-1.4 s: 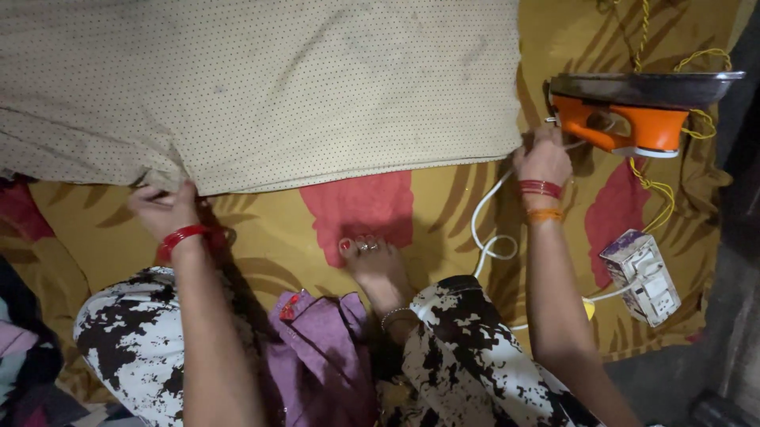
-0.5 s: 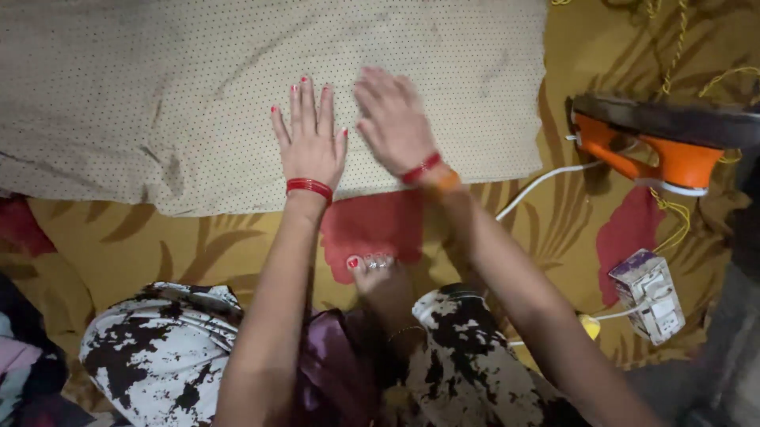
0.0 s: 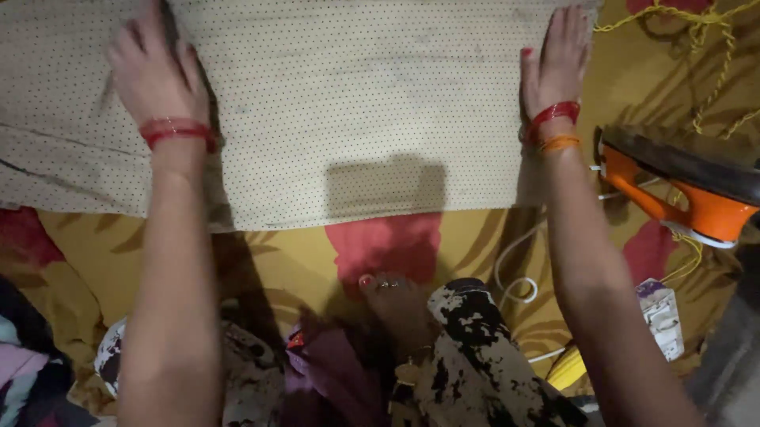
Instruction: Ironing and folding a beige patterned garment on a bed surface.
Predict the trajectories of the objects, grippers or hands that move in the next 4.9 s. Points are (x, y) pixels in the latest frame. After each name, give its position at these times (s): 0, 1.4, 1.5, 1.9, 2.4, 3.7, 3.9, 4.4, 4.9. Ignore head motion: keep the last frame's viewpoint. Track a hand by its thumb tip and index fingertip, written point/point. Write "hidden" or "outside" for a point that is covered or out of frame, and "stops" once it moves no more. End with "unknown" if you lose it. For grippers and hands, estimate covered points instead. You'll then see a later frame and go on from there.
orange and white electric iron: (679, 184) (679, 184) (679, 184) (679, 184) (679, 184) (458, 124) (416, 112) (419, 59) (375, 95)
left hand: (188, 54)/(157, 14) (294, 73)/(264, 17) (275, 73)/(245, 20) (256, 81)/(222, 24) (260, 82)/(222, 26) (326, 131)/(300, 83) (325, 132)/(297, 84) (312, 131)/(288, 85) (284, 142)/(254, 97)
right hand: (521, 51)/(557, 8) (434, 56)/outside (463, 49)/outside (525, 34)/outside (479, 149)/(511, 114) (463, 115)/(483, 97) (420, 104)/(446, 93) (417, 26)/(442, 9) (370, 87)/(394, 58)

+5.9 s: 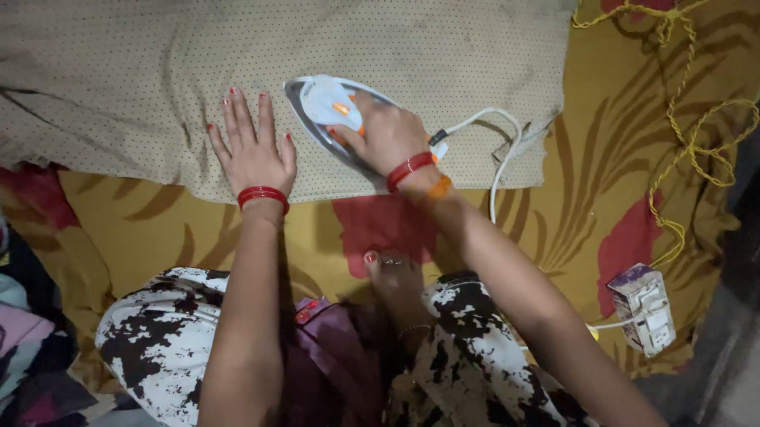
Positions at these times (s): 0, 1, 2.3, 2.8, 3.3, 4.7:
orange and white electric iron: (344, 126) (449, 140) (532, 78) (530, 137) (546, 69) (475, 134)
left hand: (286, 136)/(261, 93) (388, 121)/(376, 76) (394, 130)/(376, 82) (392, 132)/(375, 83) (392, 132)/(374, 85) (326, 142)/(306, 95)
right hand: (333, 129)/(354, 100) (447, 142)/(468, 138) (543, 46)/(556, 43) (541, 121)/(550, 118) (568, 34)/(586, 38) (488, 129)/(502, 121)

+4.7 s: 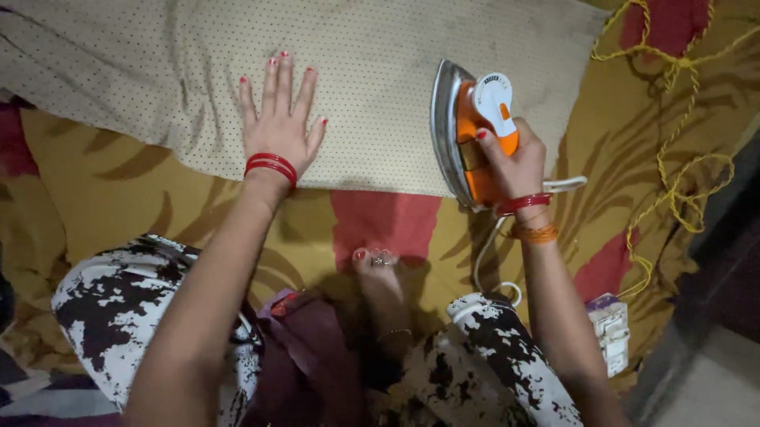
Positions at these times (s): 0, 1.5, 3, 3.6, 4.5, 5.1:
orange and white electric iron: (473, 133) (421, 27) (256, 11) (265, 33) (305, 54) (300, 20)
left hand: (322, 118)/(308, 66) (261, 90)/(223, 12) (227, 61)/outside (218, 58)/outside (276, 112)/(243, 17) (285, 119)/(258, 29)
right hand: (484, 131)/(497, 126) (440, 13)/(456, 4) (258, 15)/outside (256, 13)/(298, 2) (303, 22)/(313, 25) outside

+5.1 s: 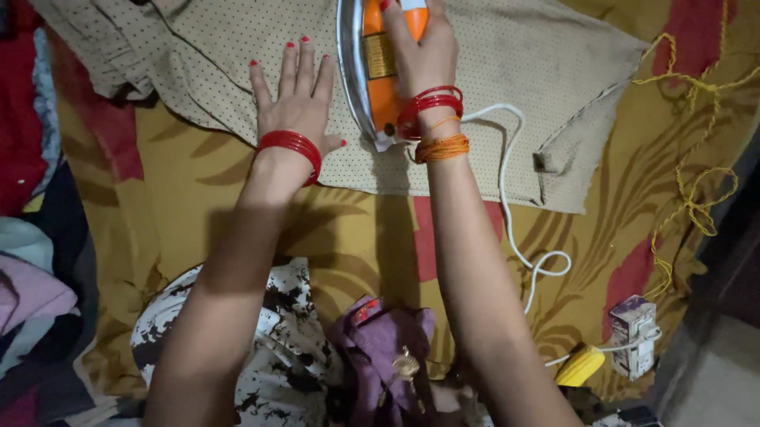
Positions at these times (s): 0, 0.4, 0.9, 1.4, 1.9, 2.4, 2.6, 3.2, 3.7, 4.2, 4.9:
orange and white electric iron: (380, 53) (405, 138) (422, 79) (441, 132) (465, 94) (484, 115) (500, 84) (510, 130) (534, 108) (521, 92) (441, 128)
left hand: (340, 145)/(325, 54) (349, 137)/(342, 60) (371, 139)/(363, 78) (381, 166)/(376, 85) (374, 173)/(379, 89) (370, 179)/(381, 90) (369, 180)/(382, 90) (368, 183)/(379, 93) (364, 184)/(378, 95) (364, 182)/(375, 95) (370, 182)/(378, 94)
right hand: (391, 7)/(408, 0) (410, 122)/(424, 121) (438, 44)/(455, 39) (459, 119)/(471, 119) (485, 70)/(493, 72) (505, 93)/(514, 95) (526, 59)/(541, 61) (535, 115)/(548, 124) (562, 82)/(576, 85) (544, 68)/(558, 68) (451, 111)/(469, 113)

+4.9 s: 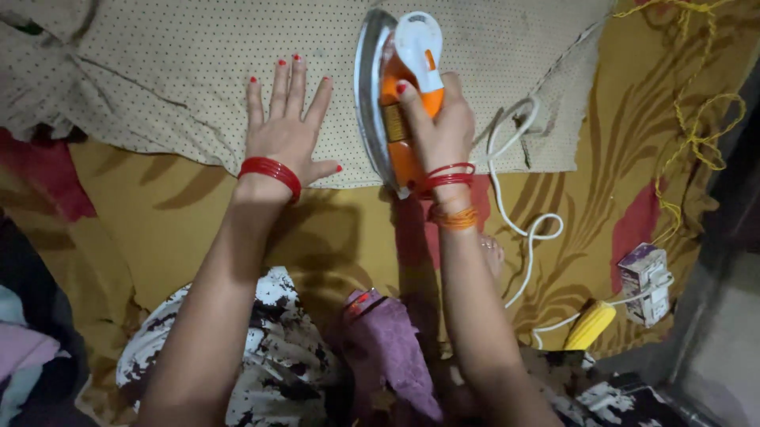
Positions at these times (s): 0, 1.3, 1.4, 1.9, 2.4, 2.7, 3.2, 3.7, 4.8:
orange and white electric iron: (398, 104) (362, 38) (360, 38) (370, 88) (393, 57) (434, 122) (457, 37) (440, 5) (510, 66)
left hand: (337, 173)/(327, 78) (335, 165)/(314, 74) (334, 165)/(314, 73) (345, 150)/(315, 76) (342, 152)/(320, 72) (343, 151)/(321, 72) (346, 146)/(318, 68) (362, 135)/(343, 72) (505, 78)/(510, 10)
right hand: (404, 83)/(426, 83) outside outside (378, 71)/(405, 68) (403, 15)/(431, 7) (443, 102)/(466, 101) outside outside (546, 119)/(536, 106)

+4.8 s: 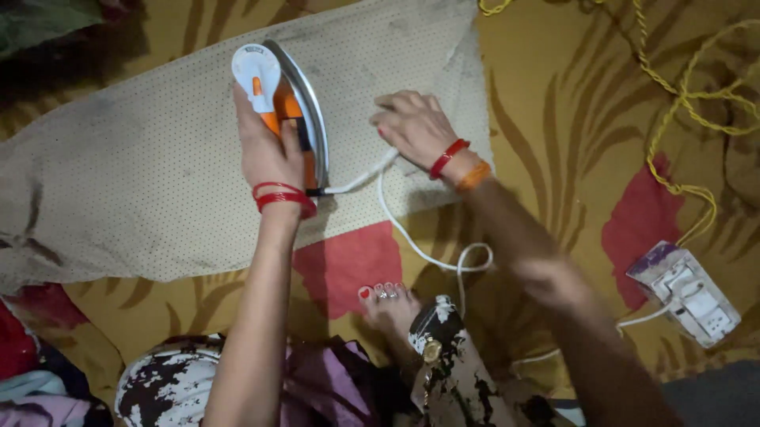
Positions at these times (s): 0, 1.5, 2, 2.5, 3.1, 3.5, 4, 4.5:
orange and white electric iron: (283, 116) (337, 53) (413, 122) (440, 32) (489, 126) (575, 46) (610, 66) (621, 86)
left hand: (292, 125)/(234, 84) (262, 155)/(225, 127) (262, 157)/(223, 128) (266, 159)/(228, 129) (264, 156)/(225, 128) (266, 156)/(226, 128) (264, 157)/(225, 129) (257, 153)/(218, 116)
right hand: (383, 129)/(378, 117) (354, 43)/(361, 31) (438, 117)/(444, 113) outside (519, 131)/(535, 115) (613, 54)/(625, 30) (594, 94)/(640, 68) (577, 110)/(586, 106)

